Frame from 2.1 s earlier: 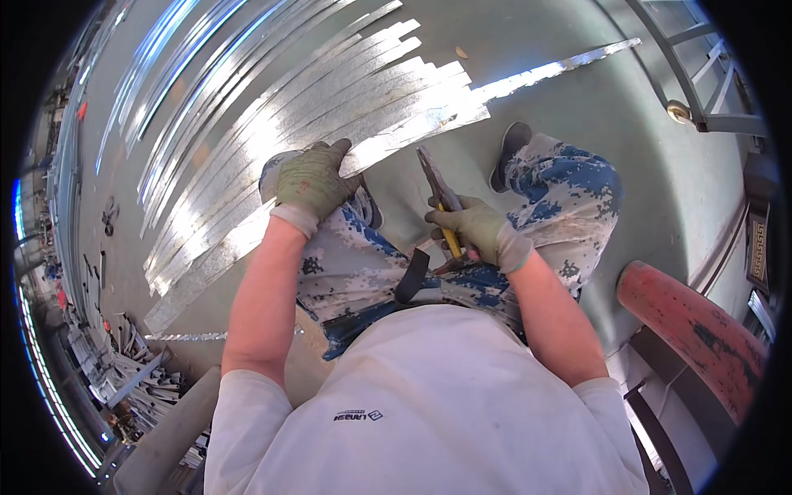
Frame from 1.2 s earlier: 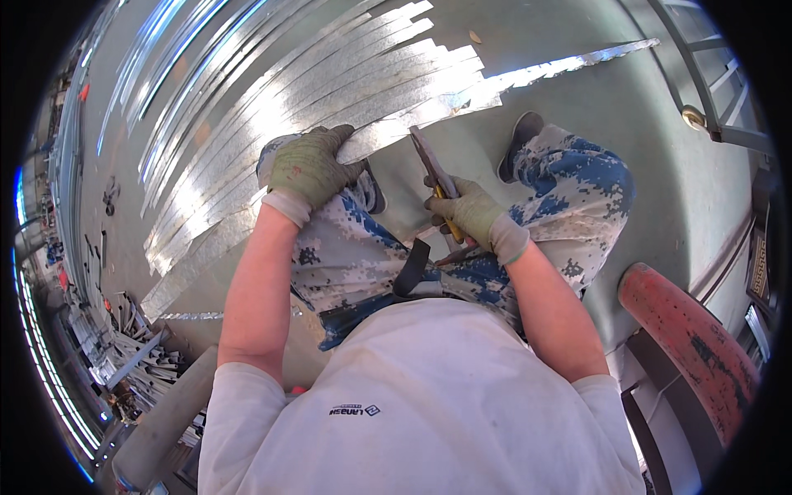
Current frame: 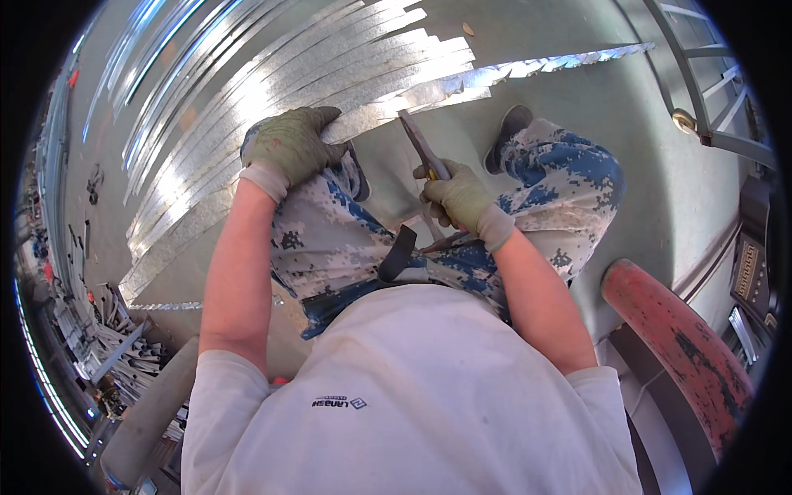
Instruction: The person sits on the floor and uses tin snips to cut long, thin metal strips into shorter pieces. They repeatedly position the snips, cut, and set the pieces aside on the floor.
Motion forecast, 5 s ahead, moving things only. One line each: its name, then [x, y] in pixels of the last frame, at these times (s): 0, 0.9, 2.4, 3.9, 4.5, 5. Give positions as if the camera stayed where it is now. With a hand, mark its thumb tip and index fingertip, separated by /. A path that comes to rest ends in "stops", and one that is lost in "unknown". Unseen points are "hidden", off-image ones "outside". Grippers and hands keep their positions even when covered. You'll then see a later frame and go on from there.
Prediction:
yellow-handled snips: [429, 162] [443, 158] [453, 170] [422, 163] [425, 147] [427, 141]
long notched shiny metal strip: [402, 101] [399, 100] [409, 96] [414, 94] stops
left hand: [341, 150]/[332, 115] [349, 140]/[342, 103] [355, 136]/[351, 107] [356, 138]/[348, 106] [361, 137]/[354, 103] [365, 130]/[355, 105]
right hand: [425, 189]/[417, 176] [428, 195]/[441, 160] [452, 206]/[443, 180] [413, 196]/[411, 180] [431, 181]/[445, 167] [431, 161]/[449, 158]

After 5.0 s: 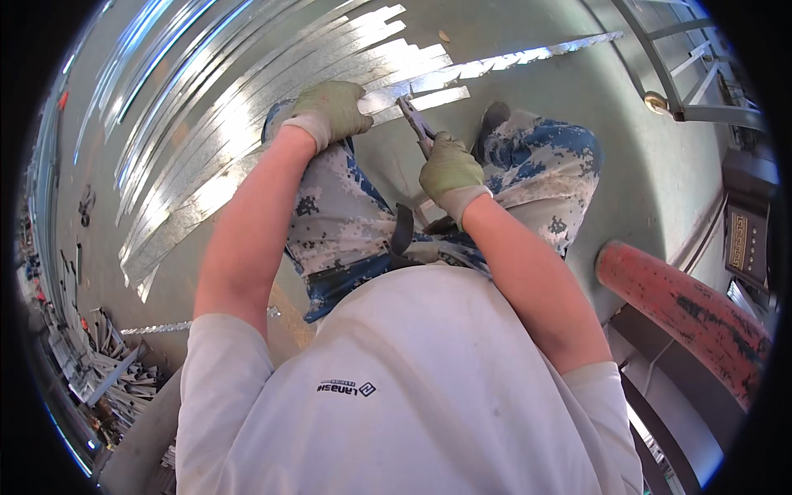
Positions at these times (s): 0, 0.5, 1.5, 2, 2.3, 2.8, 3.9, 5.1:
yellow-handled snips: [422, 132] [434, 133] [410, 163] [405, 162] [403, 162] [405, 160] [405, 148] [409, 130]
left hand: [366, 121]/[355, 102] [354, 141]/[345, 109] [353, 133]/[349, 106] [355, 133]/[350, 105] [357, 133]/[350, 105] [356, 131]/[352, 105] [336, 138]/[341, 117] [345, 134]/[330, 116]
right hand: [427, 149]/[443, 147] [446, 157]/[453, 144] [406, 186]/[404, 182] [403, 184]/[398, 176] [397, 184]/[391, 173] [399, 190]/[397, 177] [411, 181]/[420, 155] [420, 149]/[437, 135]

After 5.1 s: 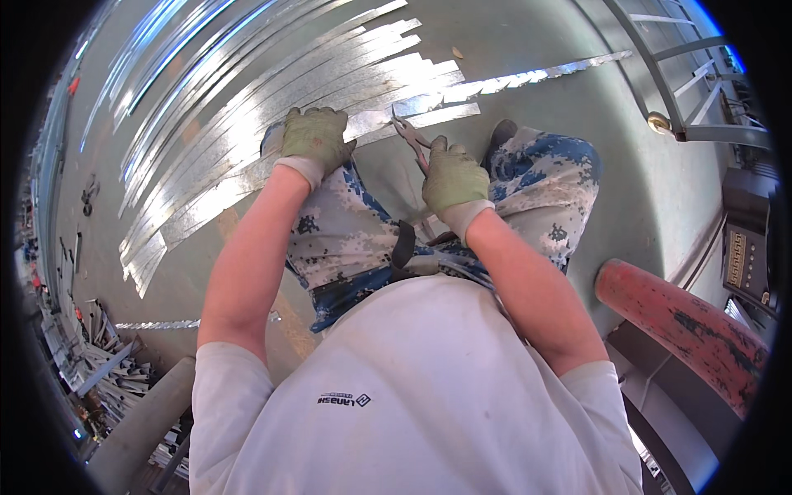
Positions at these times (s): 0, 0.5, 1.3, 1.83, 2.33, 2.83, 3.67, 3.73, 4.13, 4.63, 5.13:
yellow-handled snips: [416, 144] [433, 147] [408, 169] [408, 169] [406, 147] [415, 150] [422, 166] [426, 166] [431, 177] [431, 181] [418, 176]
long notched shiny metal strip: [429, 101] [424, 101] [426, 99] [427, 100] [430, 95] [435, 96] [455, 89] [462, 86] [470, 87] [460, 92] [450, 96]
left hand: [353, 144]/[339, 125] [352, 140]/[341, 126] [354, 141]/[342, 123] [354, 141]/[345, 121] [355, 137]/[347, 121] [359, 135]/[350, 122] [359, 137]/[346, 121] [360, 134]/[349, 115] [387, 136]/[375, 114] [346, 151]/[344, 125] [349, 150]/[347, 124]
right hand: [426, 163]/[444, 149] [440, 161]/[462, 143] [402, 189]/[399, 179] [399, 189]/[394, 179] [414, 179]/[425, 167] [417, 186]/[423, 166] [426, 193]/[428, 181] [426, 193]/[427, 183] [418, 197]/[420, 186] [422, 200]/[419, 190] [413, 202]/[406, 185]

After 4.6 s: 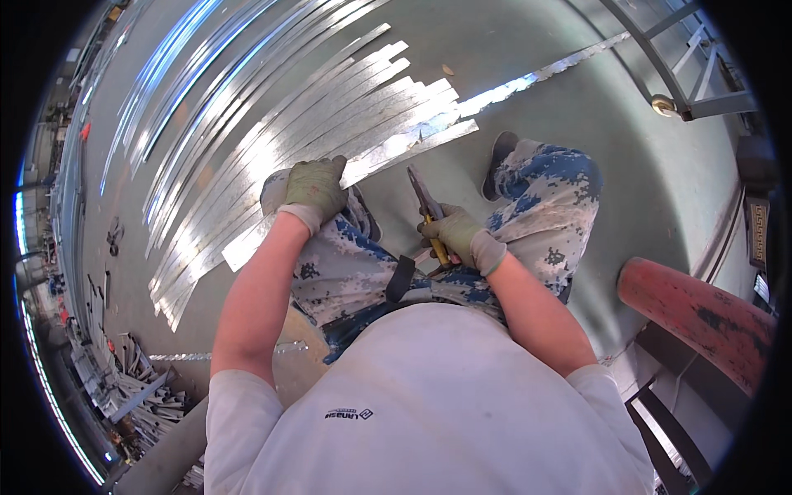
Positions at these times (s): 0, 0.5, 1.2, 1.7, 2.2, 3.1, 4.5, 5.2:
yellow-handled snips: [429, 210] [416, 208] [414, 205] [410, 206] [414, 207] [413, 208] [411, 190] [408, 183]
long notched shiny metal strip: [445, 118] [436, 124] [429, 126] [429, 129] [425, 130] [426, 130] [419, 128] [427, 130]
right hand: [422, 231]/[420, 220] [412, 234]/[406, 217] [410, 229]/[403, 211] [401, 242]/[399, 210] [411, 242]/[403, 207] [410, 241]/[402, 212] [414, 229]/[421, 193] [417, 208]/[436, 177]

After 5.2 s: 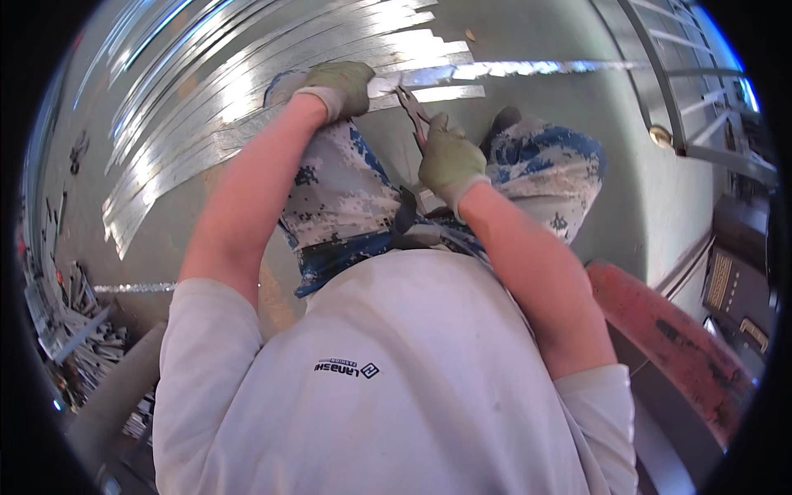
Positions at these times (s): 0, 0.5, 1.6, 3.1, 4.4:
yellow-handled snips: [417, 119] [421, 114] [408, 143] [410, 120] [432, 107]
long notched shiny metal strip: [450, 73] [455, 74] [452, 68] [457, 70] [464, 58]
left hand: [354, 98]/[362, 84] [363, 101]/[361, 85] [353, 108]/[349, 87] [359, 102]/[352, 89] [345, 107]/[327, 74]
right hand: [422, 146]/[446, 120] [430, 133]/[453, 112] [404, 175]/[398, 155] [413, 141]/[430, 145] [442, 134]/[450, 125]

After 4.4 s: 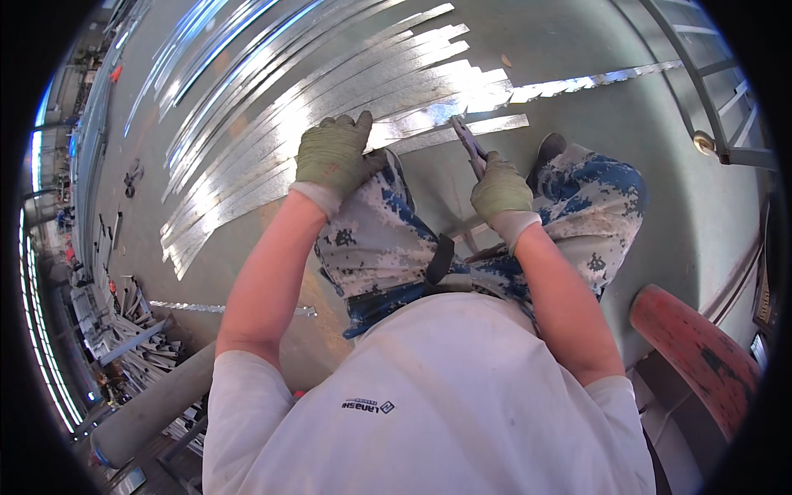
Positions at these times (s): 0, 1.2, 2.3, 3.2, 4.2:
yellow-handled snips: [471, 148] [454, 183] stops
left hand: [384, 158]/[364, 124] [393, 151]/[382, 126] stops
right hand: [482, 176]/[491, 165] [443, 208]/[443, 198] [438, 207]/[438, 186] [439, 206]/[437, 188] [445, 206]/[439, 194]

